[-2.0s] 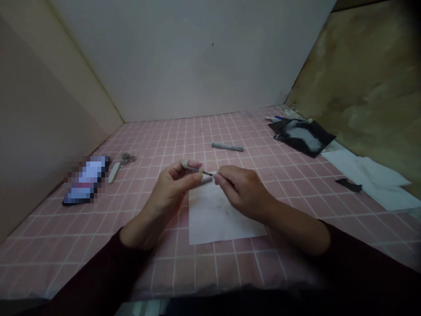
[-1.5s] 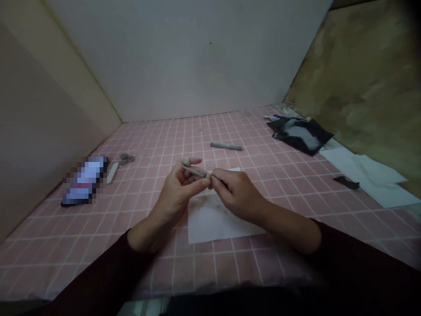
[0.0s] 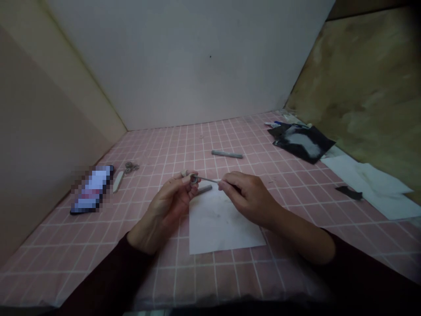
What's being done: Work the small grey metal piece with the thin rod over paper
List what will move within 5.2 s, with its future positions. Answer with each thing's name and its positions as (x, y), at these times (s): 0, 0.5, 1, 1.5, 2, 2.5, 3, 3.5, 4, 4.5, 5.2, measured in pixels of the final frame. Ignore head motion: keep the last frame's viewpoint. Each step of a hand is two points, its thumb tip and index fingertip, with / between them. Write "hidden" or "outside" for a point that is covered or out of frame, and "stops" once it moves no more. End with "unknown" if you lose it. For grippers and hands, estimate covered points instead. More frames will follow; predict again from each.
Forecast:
small grey metal piece: (195, 178) (205, 188) (210, 198) (209, 198) (204, 196) (210, 203) (206, 199) (206, 199) (211, 206) (206, 200) (213, 206)
thin metal rod: (214, 181) (214, 189) (210, 198) (210, 198) (220, 195) (210, 205) (218, 202) (221, 202) (211, 207) (219, 198) (210, 206)
left hand: (193, 178)/(194, 175) (206, 193)/(205, 187) (208, 202)/(210, 194) (209, 202)/(210, 196) (208, 201)/(209, 194) (210, 205)/(208, 202) (210, 204)/(207, 202) (211, 204)/(207, 201) (212, 209)/(210, 203) (208, 205)/(209, 199) (210, 208)/(212, 202)
right hand: (221, 183)/(226, 195) (221, 190)/(224, 203) (220, 195)/(223, 206) (220, 195)/(225, 208) (222, 198)/(225, 210) (223, 201)/(226, 213) (222, 203)/(225, 213) (223, 205)/(226, 214) (223, 203)/(231, 216) (221, 201)/(227, 212) (220, 202)/(227, 212)

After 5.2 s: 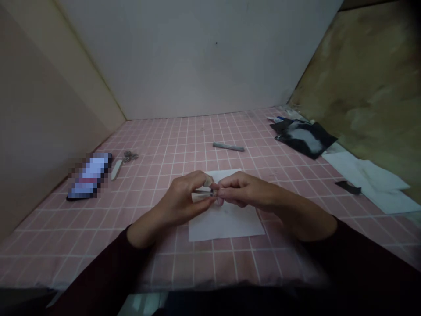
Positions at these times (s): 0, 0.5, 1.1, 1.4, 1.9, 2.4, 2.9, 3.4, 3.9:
small grey metal piece: (214, 193) (207, 183) (206, 185) (205, 186) (212, 190) (209, 184) (209, 186) (214, 192) (209, 184)
thin metal rod: (212, 193) (223, 184) (223, 187) (224, 187) (213, 193) (220, 187) (225, 185) (213, 190) (225, 184)
left hand: (211, 195)/(213, 189) (209, 188)/(208, 185) (214, 188)/(208, 187) (212, 185)/(208, 185) (215, 188)/(209, 187) (215, 190)/(208, 184) (212, 192)/(210, 184) (211, 195)/(213, 189) (211, 190)/(208, 182)

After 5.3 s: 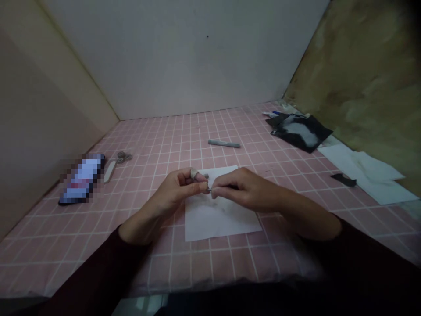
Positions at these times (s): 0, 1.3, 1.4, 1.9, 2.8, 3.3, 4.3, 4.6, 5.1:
small grey metal piece: (205, 187) (205, 187) (207, 188) (207, 186) (203, 181) (209, 188) (195, 181) (194, 180) (200, 186)
thin metal rod: (210, 190) (224, 183) (218, 186) (213, 186) (220, 183) (212, 187) (216, 180) (215, 181) (204, 187)
left hand: (207, 184)/(203, 181) (210, 193)/(208, 184) (210, 194)/(210, 186) (211, 193)/(207, 183) (211, 190)/(204, 181) (211, 194)/(209, 187) (203, 189)/(202, 183) (201, 186)/(199, 179) (204, 187)/(199, 184)
right hand: (220, 188)/(221, 199) (224, 187)/(228, 200) (223, 186)/(227, 199) (221, 188)/(224, 199) (221, 187)/(226, 197) (221, 188)/(227, 201) (215, 181)/(225, 195) (214, 180)/(225, 195) (208, 185)/(218, 200)

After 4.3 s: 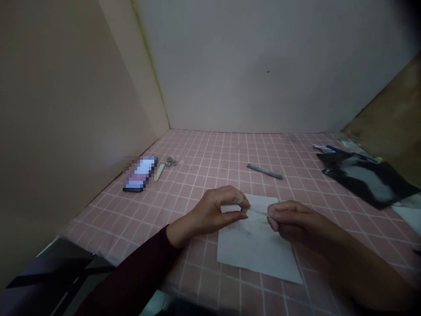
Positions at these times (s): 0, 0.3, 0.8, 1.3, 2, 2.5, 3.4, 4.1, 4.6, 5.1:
small grey metal piece: (244, 210) (243, 209) (247, 215) (238, 202) (245, 209) (247, 210) (251, 213) (246, 207) (250, 215) (243, 207)
thin metal rod: (262, 213) (261, 213) (249, 217) (260, 214) (255, 215) (265, 215) (263, 213) (266, 213) (252, 219) (258, 214)
left hand: (252, 220)/(250, 213) (251, 217)/(247, 208) (253, 219)/(244, 211) (250, 213)/(239, 204) (253, 219)/(244, 209) (255, 219)/(248, 210) (254, 220)/(254, 214) (252, 216)/(246, 206) (255, 218)/(244, 210) (251, 210)/(241, 205)
right hand: (262, 215)/(270, 231) (262, 213)/(270, 232) (256, 217)/(261, 234) (258, 219)/(261, 232) (260, 218)/(260, 232) (268, 218)/(269, 234) (271, 217)/(275, 232) (267, 218)/(268, 232) (264, 223)/(266, 235) (265, 220)/(263, 230)

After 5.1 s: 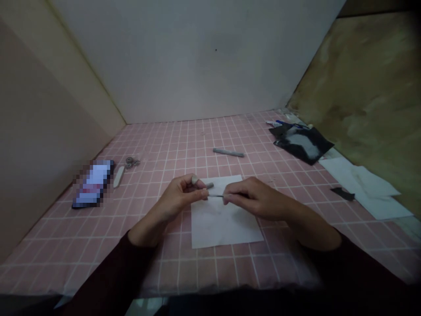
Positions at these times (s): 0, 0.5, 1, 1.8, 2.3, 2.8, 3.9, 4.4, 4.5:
small grey metal piece: (205, 193) (208, 197) (214, 201) (207, 195) (213, 200) (206, 194) (211, 199) stops
thin metal rod: (219, 196) (219, 200) (213, 203) (225, 193) (212, 201) (220, 196) (219, 199) (216, 196) (219, 195)
left hand: (211, 195)/(204, 191) (215, 203)/(207, 195) (215, 206)/(210, 199) (212, 202)/(210, 198) (214, 203)/(209, 197) (212, 195)/(204, 192) (215, 204)/(210, 196) (212, 202)/(210, 190) (210, 201)/(209, 189)

